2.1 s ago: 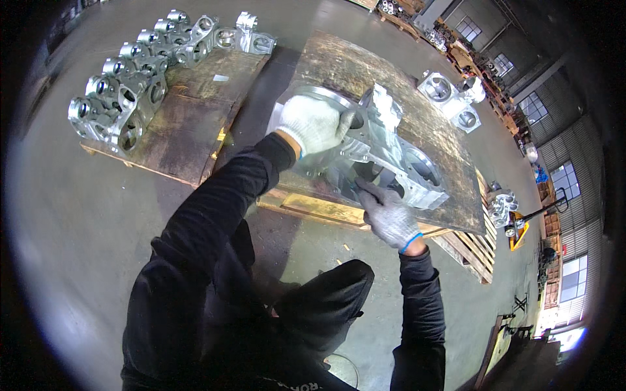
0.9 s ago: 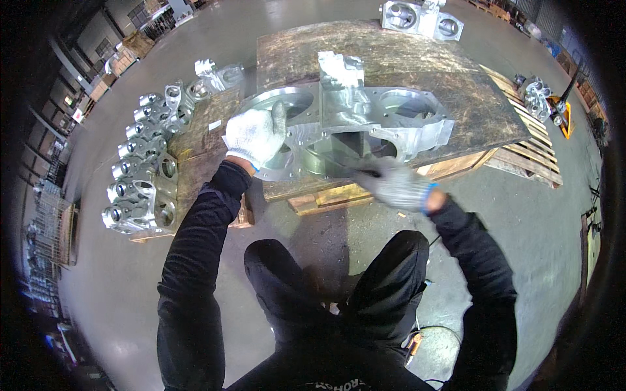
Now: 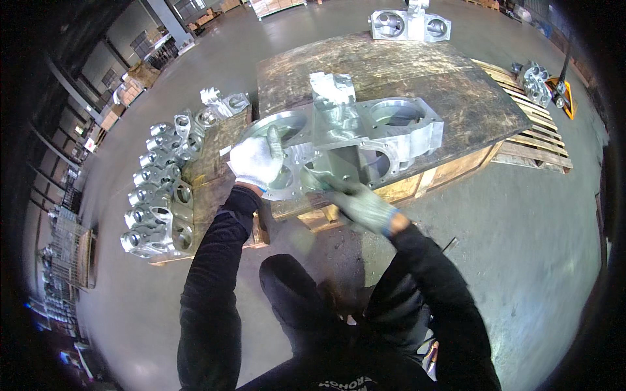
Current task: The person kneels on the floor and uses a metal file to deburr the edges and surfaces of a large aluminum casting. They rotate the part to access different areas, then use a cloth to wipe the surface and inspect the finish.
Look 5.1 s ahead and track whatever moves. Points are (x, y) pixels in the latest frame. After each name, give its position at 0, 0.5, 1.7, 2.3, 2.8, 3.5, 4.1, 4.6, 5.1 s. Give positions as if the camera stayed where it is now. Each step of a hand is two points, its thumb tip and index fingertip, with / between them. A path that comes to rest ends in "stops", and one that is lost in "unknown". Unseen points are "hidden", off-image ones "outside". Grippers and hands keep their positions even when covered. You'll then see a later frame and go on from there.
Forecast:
large aluminum casting: (337, 145) (338, 144) (337, 142) (334, 141) (338, 135) (332, 140) (339, 139) (326, 142) (309, 134)
metal file with green handle: (321, 184) (322, 182) (324, 188) (335, 202) (358, 202) (332, 188) (486, 214) (433, 327) (450, 291)
left hand: (276, 131)/(268, 148) (275, 130)/(266, 147) (274, 133)/(264, 149) (285, 125)/(278, 143) (285, 124)/(285, 143) (287, 125)/(284, 136) (291, 132)/(284, 135) (261, 149)/(257, 136) (244, 145)/(238, 135)
right hand: (333, 199)/(330, 190) (337, 196)/(329, 189) (334, 201)/(331, 188) (350, 214)/(347, 204) (368, 257)/(370, 243) (342, 228)/(341, 201) (466, 243)/(483, 222) (424, 334)/(432, 332) (438, 307)/(452, 294)

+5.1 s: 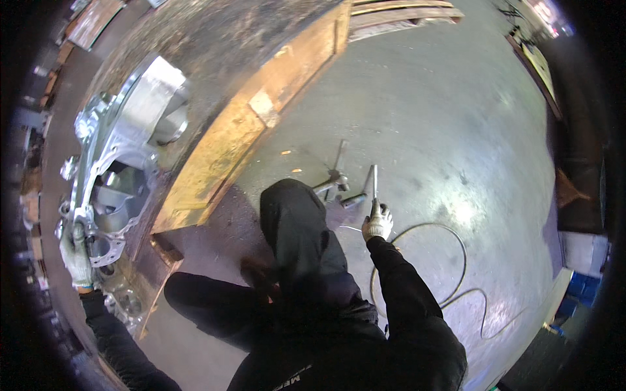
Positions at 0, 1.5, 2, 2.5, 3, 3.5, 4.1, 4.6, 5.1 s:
large aluminum casting: (115, 161) (114, 171) (103, 186) (96, 192) (103, 191) (98, 193) (99, 192) (92, 197) (93, 194)
metal file with green handle: (375, 194) hidden hidden hidden hidden (362, 196) stops
small blue-handled deburring tool: (353, 200) (151, 221) (165, 209) (144, 250) (142, 249) (161, 238) (99, 136) stops
left hand: (76, 225)/(72, 217) (96, 212)/(93, 202) (96, 217)/(89, 208) (96, 233)/(84, 215) (96, 232)/(84, 213) (91, 244)/(84, 225) (98, 222)/(105, 226) (105, 226)/(110, 236) (106, 223)/(111, 234)
right hand: (369, 219)/(377, 199) (155, 235)/(159, 216) (164, 214)/(176, 207) (141, 252)/(156, 256) (122, 239)/(142, 238) (160, 240)/(167, 235) (94, 149)/(100, 129) (93, 148)/(103, 130) (98, 148)/(98, 137)

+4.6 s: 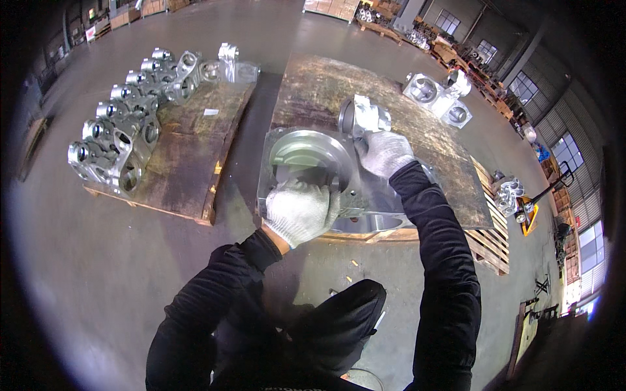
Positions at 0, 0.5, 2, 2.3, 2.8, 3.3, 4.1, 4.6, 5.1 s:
large aluminum casting: (358, 178) (360, 178) (374, 184) (374, 181) (368, 179) (370, 181) (374, 185) stops
small blue-handled deburring tool: (360, 142) (360, 144) (443, 181) (436, 174) (436, 172) (436, 172) (446, 206) (446, 227) (443, 226)
left hand: (331, 195)/(317, 199) (332, 193)/(319, 199) (321, 189)/(311, 196) (316, 196)/(311, 195) (306, 199)/(301, 193) (312, 199)/(309, 192) (333, 215)/(309, 199) (340, 214)/(309, 201) (342, 214)/(309, 203)
right hand: (359, 143)/(367, 143) (363, 150)/(363, 141) (442, 184)/(442, 176) (437, 176)/(435, 171) (437, 176)/(435, 170) (437, 176)/(435, 169) (446, 211)/(446, 200) (442, 228)/(447, 222) (441, 222)/(443, 221)

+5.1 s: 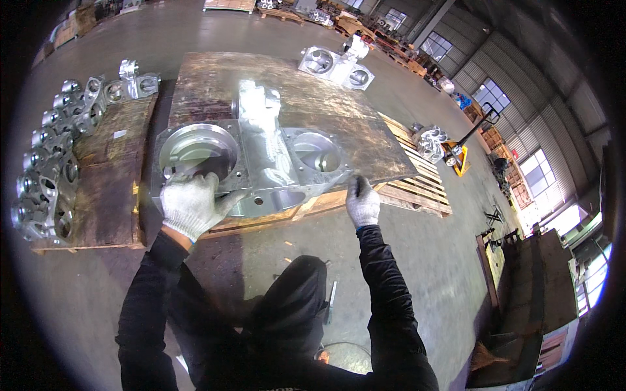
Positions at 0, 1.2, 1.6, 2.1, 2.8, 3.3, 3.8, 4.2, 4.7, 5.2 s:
large aluminum casting: (264, 158) (264, 159) (265, 161) (263, 159) (262, 159) (261, 159) (256, 156) (256, 155) (239, 155) (226, 159)
small blue-handled deburring tool: (356, 183) (324, 202) (335, 198) (333, 198) (300, 201) (307, 201) (301, 201) (264, 211) (223, 139) hidden
left hand: (241, 194)/(207, 193) (244, 194)/(211, 187) (244, 195)/(211, 190) (245, 194)/(210, 191) (244, 195)/(211, 192) (248, 193)/(214, 188) (247, 195)/(213, 192) (247, 194)/(213, 192) (234, 182)/(220, 181) (238, 181)/(227, 170)
right hand: (352, 179)/(354, 178) (321, 198)/(326, 195) (332, 196)/(337, 191) (329, 195)/(335, 191) (296, 200)/(302, 194) (299, 200)/(307, 189) (295, 199)/(303, 193) (258, 207)/(271, 197) (217, 152)/(224, 126) (179, 139)/(184, 128)

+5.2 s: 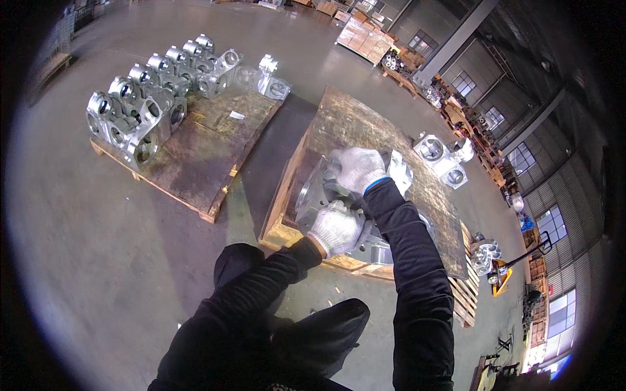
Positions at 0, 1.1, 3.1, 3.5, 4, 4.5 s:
large aluminum casting: (362, 205) (369, 222) (375, 215) (384, 210) (372, 215) (357, 214)
small blue-handled deburring tool: hidden hidden (433, 224) (436, 243) (433, 262) (410, 269)
left hand: (364, 227)/(357, 213) (369, 224)/(373, 207) (301, 189)/(310, 174) (322, 160)/(325, 151) (297, 150)/(296, 154) (268, 166)/(277, 166)
right hand: (333, 168)/(338, 162) (337, 199)/(340, 190) (432, 218)/(417, 228) (437, 238)/(425, 243) (435, 254)/(436, 251) (412, 260)/(422, 253)

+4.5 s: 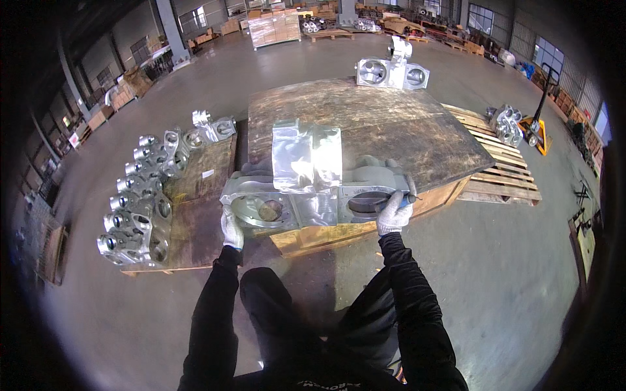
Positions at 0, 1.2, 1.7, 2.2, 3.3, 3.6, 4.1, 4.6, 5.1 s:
large aluminum casting: (313, 188) (323, 189) (321, 187) (322, 191) (332, 188) (322, 183) (301, 182) stops
small blue-handled deburring tool: (404, 200) (383, 224) (348, 221) hidden (424, 209) (411, 203) (364, 242) (367, 235) (350, 241)
left hand: (223, 203)/(234, 196) (324, 116)/(313, 110) (334, 128)/(319, 117) (323, 121)/(313, 113) (319, 139)/(314, 113) (305, 134)/(310, 116) (262, 109)/(260, 102) (258, 106)/(256, 102) (258, 102)/(254, 100)
right hand: (398, 190)/(407, 176) (377, 220)/(384, 222) (344, 213)/(347, 219) (369, 190)/(372, 195) (417, 199)/(416, 199) (404, 197)/(406, 196) (358, 245)/(365, 230) (362, 237)/(367, 226) (347, 245)/(353, 241)

